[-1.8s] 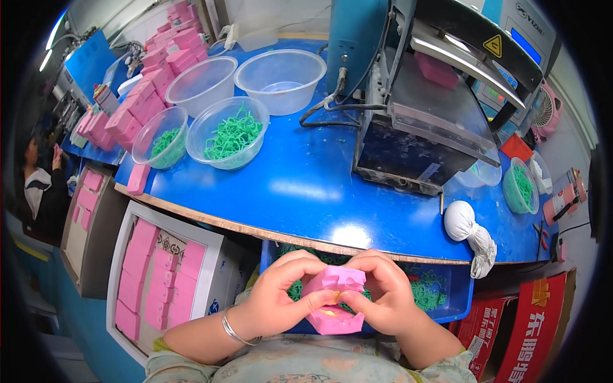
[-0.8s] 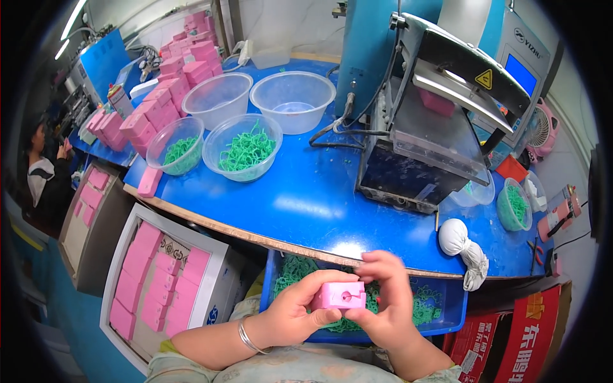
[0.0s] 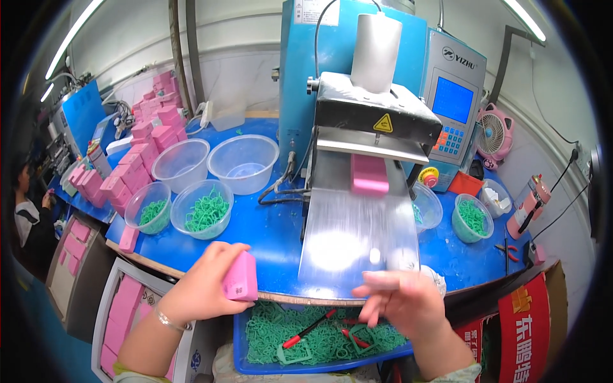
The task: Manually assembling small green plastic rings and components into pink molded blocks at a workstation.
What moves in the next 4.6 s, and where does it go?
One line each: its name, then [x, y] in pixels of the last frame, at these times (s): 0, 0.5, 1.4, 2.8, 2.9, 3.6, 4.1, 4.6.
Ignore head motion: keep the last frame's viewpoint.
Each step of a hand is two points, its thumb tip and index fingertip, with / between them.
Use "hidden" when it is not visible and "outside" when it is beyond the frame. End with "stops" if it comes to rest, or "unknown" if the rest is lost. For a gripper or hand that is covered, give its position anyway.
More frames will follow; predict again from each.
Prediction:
pink mold block: [240, 277] [295, 272] [320, 306] hidden hidden hidden hidden hidden
pink mold block: [369, 175] [327, 208] [263, 255] [275, 257] [284, 256] [109, 282] [137, 379] [150, 346]
clear plastic plate: [360, 235] [320, 312] [324, 324] [358, 186] stops
left hand: [247, 306]/[253, 252] [303, 303]/[293, 237] [316, 334]/[315, 305] [276, 282]/[244, 234] [273, 281]/[242, 233] [156, 286]/[109, 260] outside/[157, 382] [161, 318]/[143, 302]
right hand: [405, 278]/[366, 274] [367, 344]/[334, 320] [332, 367]/[312, 351] [405, 201]/[393, 228] [404, 203]/[392, 230] [431, 196]/[423, 210] unknown

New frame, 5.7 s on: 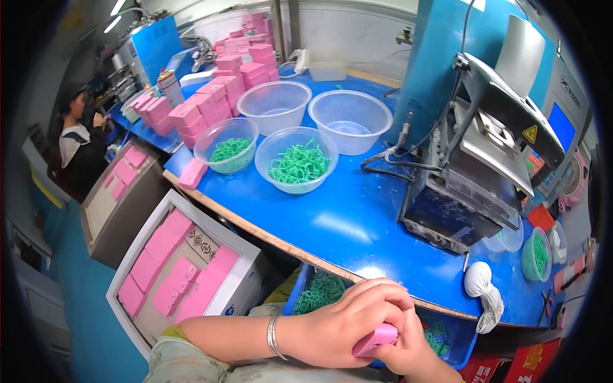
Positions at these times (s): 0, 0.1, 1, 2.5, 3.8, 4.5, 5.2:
pink mold block: [375, 341] [369, 340] [366, 282] [338, 303] [359, 289] [353, 290] [353, 301]
left hand: [381, 348]/[400, 322] [378, 353]/[397, 324] [360, 301]/[357, 273] [319, 248]/[365, 274] [370, 279]/[371, 265] [365, 272]/[373, 266] [349, 263]/[371, 268]
right hand: [367, 342]/[366, 321] [375, 343]/[370, 328] [408, 292]/[425, 284] [362, 317]/[362, 300] [362, 296]/[369, 297] [367, 313]/[383, 296] [355, 314]/[360, 305]

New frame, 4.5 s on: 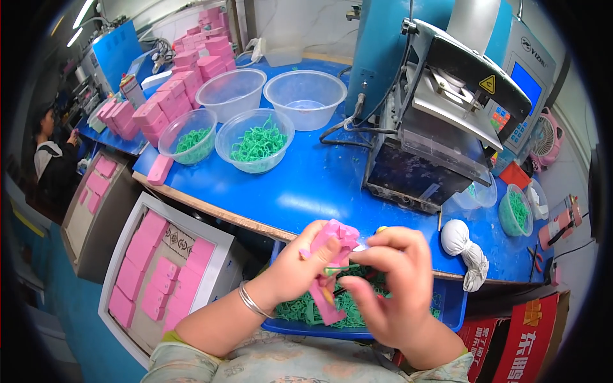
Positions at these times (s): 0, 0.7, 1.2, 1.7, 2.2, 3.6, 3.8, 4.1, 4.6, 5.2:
pink mold block: [329, 260] [330, 271] [330, 267] [328, 266] [316, 244] [327, 234] stops
green plastic ring: [332, 271] [326, 278] [327, 277] [326, 277] [367, 258] [337, 273] [338, 286] [342, 291] stops
left hand: [337, 240]/[346, 234] [319, 232]/[344, 237] [310, 229]/[335, 240] [309, 235]/[330, 235] [317, 236]/[314, 212] [346, 287]/[347, 278] [343, 296]/[346, 288] [344, 297]/[348, 270] [339, 304]/[345, 280] [340, 306]/[347, 283]
right hand: [343, 279]/[356, 258] [334, 285]/[337, 274] [332, 284]/[338, 272] [333, 289]/[342, 279] [377, 268]/[374, 261] [346, 289]/[342, 315] [351, 296]/[355, 283] [351, 297]/[355, 284] [349, 302]/[350, 288] [351, 302]/[348, 294]

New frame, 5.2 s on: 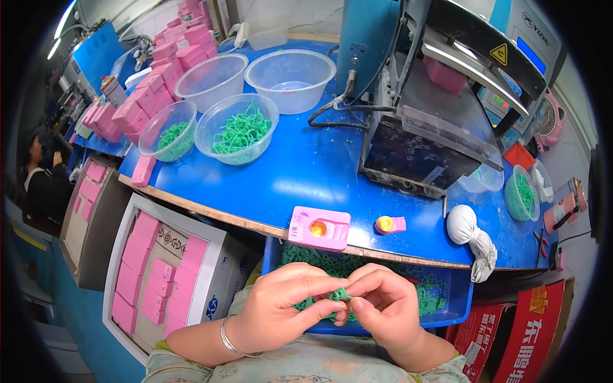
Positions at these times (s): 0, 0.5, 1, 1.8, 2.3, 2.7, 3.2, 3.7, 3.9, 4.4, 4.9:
green plastic ring: [339, 295] [338, 296] [338, 292] [338, 294] [339, 292] [339, 294] [339, 294] [337, 290] [334, 288] [345, 281] [339, 294]
left hand: [337, 308]/[344, 283] [337, 308]/[344, 284] [335, 306]/[343, 282] [336, 306]/[345, 282] [337, 308]/[343, 282] [338, 309]/[346, 281] [336, 308]/[346, 282] [334, 304]/[341, 277] [328, 301]/[334, 276] [315, 287]/[332, 270] [324, 284]/[330, 281]
right hand: [349, 303]/[346, 295] [348, 303]/[345, 295] [352, 303]/[345, 293] [353, 305]/[344, 294] [349, 302]/[345, 292] [348, 302]/[346, 293] [349, 302]/[346, 294] [350, 300]/[345, 290] [345, 298]/[347, 287] [353, 296]/[345, 305] [350, 303]/[336, 316]

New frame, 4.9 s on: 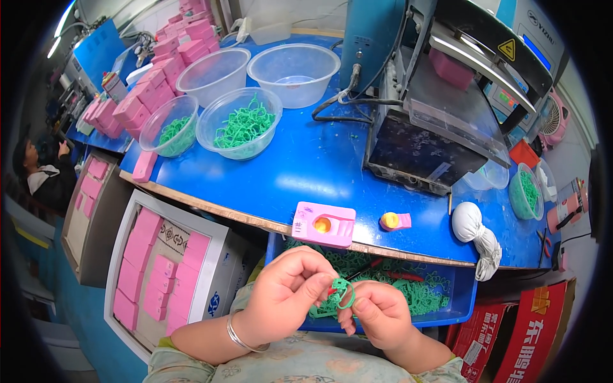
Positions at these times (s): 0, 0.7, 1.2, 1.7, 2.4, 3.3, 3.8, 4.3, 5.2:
pink mold block: [324, 225] [324, 225] [324, 225] [341, 243] [350, 279] [357, 301] [333, 292] [336, 299] [343, 281]
small pink and yellow mold insert: [395, 221] [395, 221] [391, 221] [392, 230] [418, 295] [354, 295] [330, 293] [330, 299] hidden
left hand: [328, 282]/[335, 279] [335, 307]/[338, 293] [233, 157]/[227, 132] [344, 265]/[342, 219] [343, 281]/[348, 247] [352, 310]/[347, 297] [334, 293]/[327, 273] [332, 293]/[330, 273] [349, 306]/[352, 260]
right hand: [355, 302]/[340, 315] [346, 299]/[340, 307] [395, 242]/[405, 219] [395, 239]/[405, 229] [406, 292]/[419, 279] [370, 296]/[372, 284] [337, 285]/[345, 269] [337, 302]/[341, 267] [342, 298]/[366, 279]

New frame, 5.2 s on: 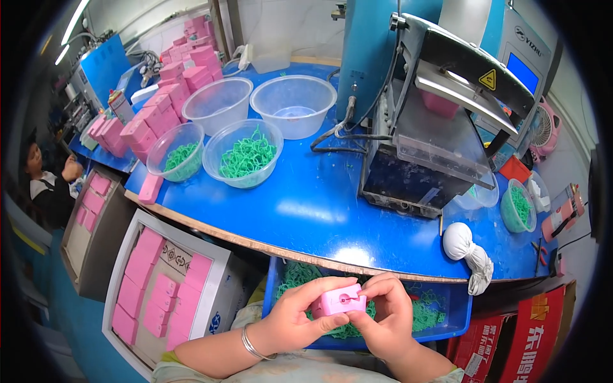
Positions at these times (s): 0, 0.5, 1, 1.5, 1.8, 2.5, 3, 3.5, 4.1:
pink mold block: [439, 103] [439, 103] [439, 103] [439, 103] [447, 116] [386, 172] [316, 230] stops
pink mold block: [340, 300] [354, 297] [363, 296] [340, 232] [302, 241] [324, 230] [379, 309] [439, 215] [441, 106]
clear plastic plate: [441, 139] [441, 139] [441, 139] [441, 139] [441, 157] [396, 272] [387, 302] [421, 279] [439, 149]
left hand: [346, 322]/[348, 281] [361, 322]/[366, 274] [359, 307]/[368, 256] [334, 263]/[345, 219] [299, 277]/[311, 216] [334, 262]/[329, 187] [371, 328]/[385, 330] unknown
right hand: [340, 315]/[362, 297] [355, 312]/[358, 280] [362, 311]/[371, 294] [428, 246]/[422, 213] [478, 188]/[446, 196] [418, 320]/[397, 286] [373, 345]/[356, 334] [470, 327]/[424, 290] [500, 182]/[469, 167]

